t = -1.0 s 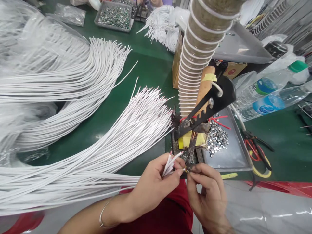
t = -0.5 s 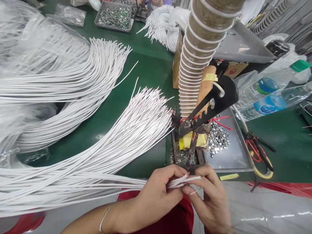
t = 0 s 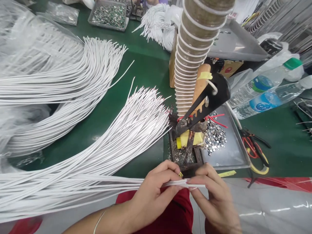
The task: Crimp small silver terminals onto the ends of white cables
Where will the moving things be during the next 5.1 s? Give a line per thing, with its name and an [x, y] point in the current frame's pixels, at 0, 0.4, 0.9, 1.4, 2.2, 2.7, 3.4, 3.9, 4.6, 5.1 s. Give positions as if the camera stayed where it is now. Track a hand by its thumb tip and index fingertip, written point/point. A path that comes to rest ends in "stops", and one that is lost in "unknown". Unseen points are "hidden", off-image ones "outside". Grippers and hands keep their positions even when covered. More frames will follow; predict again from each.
small silver terminal: hidden hidden [211, 150] [187, 175] [189, 168] [188, 170] hidden hidden hidden hidden
small silver terminal: hidden hidden hidden hidden hidden hidden hidden hidden [204, 159] [186, 173]
left hand: [180, 183]/[184, 190] [182, 182]/[183, 193] [181, 180]/[180, 186] [183, 175]/[179, 181] [181, 167]/[177, 172] [180, 169]/[179, 173] [182, 191]/[184, 198] [182, 186]/[188, 199] [180, 177]/[178, 184] [182, 174]/[177, 177]
right hand: [191, 184]/[187, 185] [210, 158]/[207, 153] [211, 153]/[210, 152] [191, 178]/[188, 174] [192, 173]/[191, 174] [192, 174]/[190, 174] [190, 187]/[187, 185] [201, 176]/[194, 173] [207, 162]/[204, 158] [193, 177]/[188, 175]

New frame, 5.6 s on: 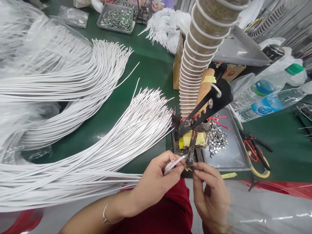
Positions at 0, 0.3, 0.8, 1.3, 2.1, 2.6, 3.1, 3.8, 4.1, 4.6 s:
small silver terminal: hidden hidden hidden hidden [209, 145] [204, 162] [189, 171] [189, 168] [189, 170] [190, 174]
left hand: [183, 166]/[180, 171] [183, 168]/[181, 173] [183, 174]/[181, 177] [186, 181]/[192, 186] [186, 182]/[190, 193] [183, 175]/[184, 179] [183, 172]/[181, 177] [182, 167]/[181, 172] [182, 171]/[181, 175] [181, 175]/[182, 179]
right hand: [195, 175]/[194, 173] [194, 175]/[193, 174] [196, 178]/[197, 176] [195, 182]/[191, 180] [210, 145]/[210, 143] [206, 164]/[205, 164] [196, 177]/[192, 173] [192, 175]/[192, 174] [192, 176]/[192, 175] [194, 178]/[193, 174]

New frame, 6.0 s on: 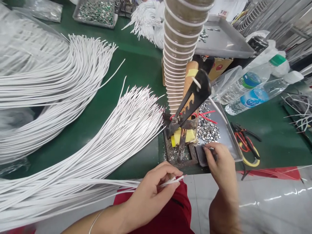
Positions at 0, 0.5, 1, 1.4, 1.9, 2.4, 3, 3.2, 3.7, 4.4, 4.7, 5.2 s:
bunch of white cables: [124, 184] [118, 183] [117, 184] [116, 184] [116, 184] [116, 183] [115, 185] [115, 185] [115, 186] [123, 187] [123, 182] [119, 183]
small silver terminal: [204, 147] [183, 172] [183, 167] [182, 168] [182, 174] [183, 167] [183, 169] [183, 166] [184, 177] hidden hidden hidden
small silver terminal: hidden hidden hidden hidden hidden hidden hidden hidden hidden hidden [205, 151] [193, 162]
left hand: [176, 181]/[183, 180] [176, 173]/[173, 178] [175, 166]/[171, 170] [176, 168]/[173, 172] [175, 175]/[175, 179] [173, 169]/[172, 173] [173, 170]/[172, 174] [174, 168]/[172, 174] [174, 179]/[175, 182] [182, 192]/[188, 204] [179, 184]/[188, 193] [175, 177]/[175, 181]
right hand: [206, 148]/[205, 147] [187, 175]/[183, 174] [189, 173]/[187, 174] [186, 174]/[185, 174] [188, 177]/[186, 177] [188, 173]/[186, 173] [190, 175]/[187, 172] [187, 173]/[186, 172] [192, 181]/[185, 177] [185, 192]/[181, 193] [207, 155]/[208, 150] [197, 167]/[194, 164]

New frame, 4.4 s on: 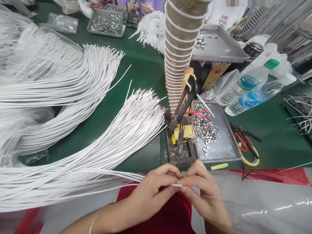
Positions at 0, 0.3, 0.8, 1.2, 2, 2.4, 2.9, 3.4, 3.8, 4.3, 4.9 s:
bunch of white cables: [128, 176] [128, 172] [125, 173] [124, 172] [120, 172] [121, 173] [123, 173] [128, 172] [126, 175] [127, 174] [125, 173]
small silver terminal: hidden [204, 148] [192, 158] [181, 166] [181, 161] [180, 164] hidden hidden hidden hidden hidden
left hand: [180, 184]/[185, 195] [178, 176]/[186, 185] [175, 170]/[174, 174] [176, 166]/[173, 169] [176, 161]/[172, 163] [175, 165]/[172, 167] [177, 177]/[181, 183] [176, 175]/[185, 183] [176, 170]/[183, 174] [177, 170]/[177, 175] [172, 168]/[171, 173]
right hand: [183, 184]/[179, 184] [205, 152]/[206, 148] [195, 163]/[193, 159] [186, 171]/[182, 166] [183, 166]/[183, 164] [187, 171]/[187, 172] [185, 174]/[180, 170] [186, 177]/[181, 175] [210, 153]/[208, 148] [204, 148]/[204, 150] [204, 148]/[205, 149]

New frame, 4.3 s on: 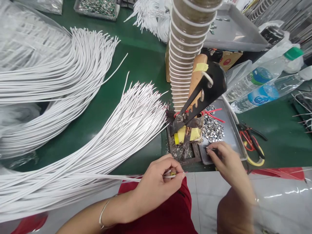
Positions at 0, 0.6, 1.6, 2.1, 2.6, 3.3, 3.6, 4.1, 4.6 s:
bunch of white cables: [126, 178] [124, 178] [121, 177] [121, 177] [121, 177] [120, 178] [119, 178] [121, 178] [126, 178]
small silver terminal: [207, 149] [207, 148] [188, 168] [185, 166] [185, 168] [186, 165] [186, 169] hidden hidden
left hand: [180, 173]/[181, 178] [176, 172]/[175, 177] [180, 170]/[176, 170] [180, 165]/[176, 167] [178, 171]/[179, 175] [178, 165]/[177, 169] [178, 171]/[178, 174] [178, 183]/[185, 184] [181, 185]/[182, 197]
right hand: [209, 148]/[208, 149] [208, 149]/[209, 148] [193, 174]/[190, 171] [189, 170]/[189, 170] [191, 173]/[193, 175] [190, 169]/[189, 170] [191, 174]/[190, 174] [182, 180]/[177, 178] [186, 190]/[182, 189]

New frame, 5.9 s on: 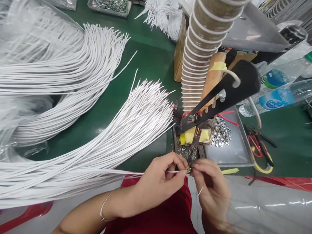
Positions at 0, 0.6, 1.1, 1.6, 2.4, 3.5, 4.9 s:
bunch of white cables: [128, 172] [128, 172] [128, 172] [128, 172] [121, 176] hidden hidden
small silver terminal: [191, 168] [192, 167] [191, 166] [191, 166] [193, 186] hidden hidden
left hand: [185, 172]/[184, 175] [185, 166]/[181, 168] [186, 167]/[182, 169] [186, 165]/[181, 166] [184, 182]/[184, 184] [186, 188]/[190, 195] [185, 181]/[185, 194]
right hand: [195, 171]/[193, 169] [198, 173]/[197, 173] [194, 170]/[195, 172] [194, 172]/[195, 172] [220, 145]/[221, 147] [211, 175]/[208, 174] [213, 163]/[210, 156]

